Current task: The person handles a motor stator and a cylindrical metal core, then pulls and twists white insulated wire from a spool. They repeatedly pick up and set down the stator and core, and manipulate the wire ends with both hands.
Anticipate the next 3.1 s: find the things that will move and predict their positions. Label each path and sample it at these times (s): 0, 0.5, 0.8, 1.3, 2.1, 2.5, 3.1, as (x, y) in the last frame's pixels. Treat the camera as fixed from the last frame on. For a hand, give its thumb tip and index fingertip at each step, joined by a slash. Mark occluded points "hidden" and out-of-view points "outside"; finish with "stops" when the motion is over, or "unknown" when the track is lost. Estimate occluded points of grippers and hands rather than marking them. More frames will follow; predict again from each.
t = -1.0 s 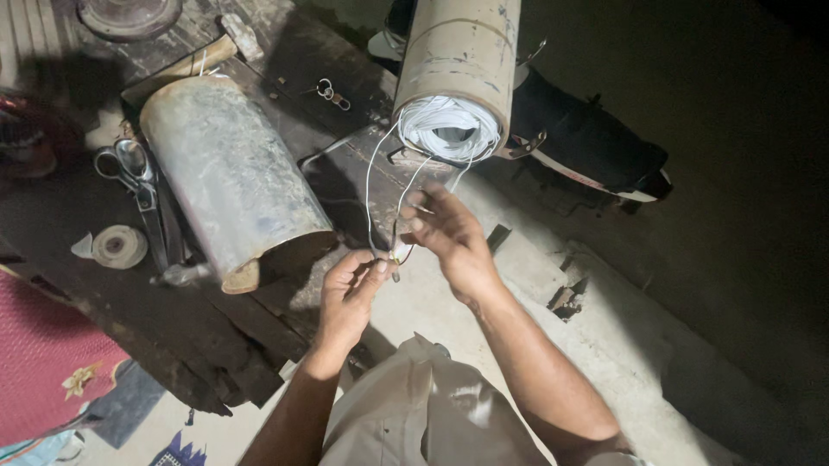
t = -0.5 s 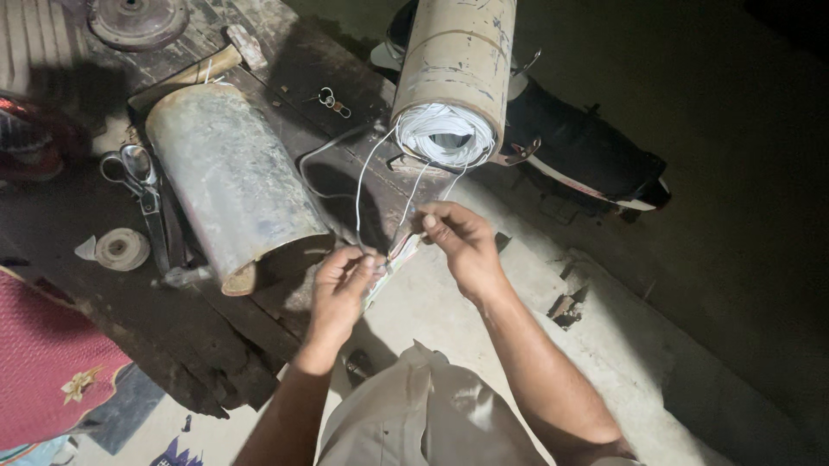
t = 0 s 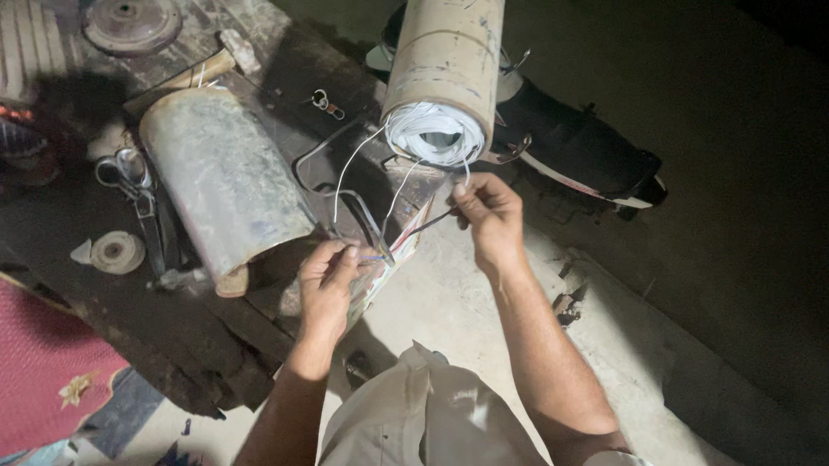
bunch of white insulated lead wires: (389, 216) (406, 218) (403, 211) (400, 204) (410, 203) stops
black electrical tape roll: hidden hidden hidden hidden outside (106, 441) (398, 251)
left hand: (356, 251)/(362, 248) (383, 270)/(373, 241) (342, 310)/(334, 284) (221, 377)/(231, 371) outside (130, 401)/(118, 429) (380, 263)/(372, 234)
right hand: (455, 188)/(453, 187) (405, 283)/(404, 259) (413, 247)/(423, 204) (386, 270)/(400, 212) (395, 257)/(404, 213) (419, 267)/(418, 245) (425, 269)/(416, 237)

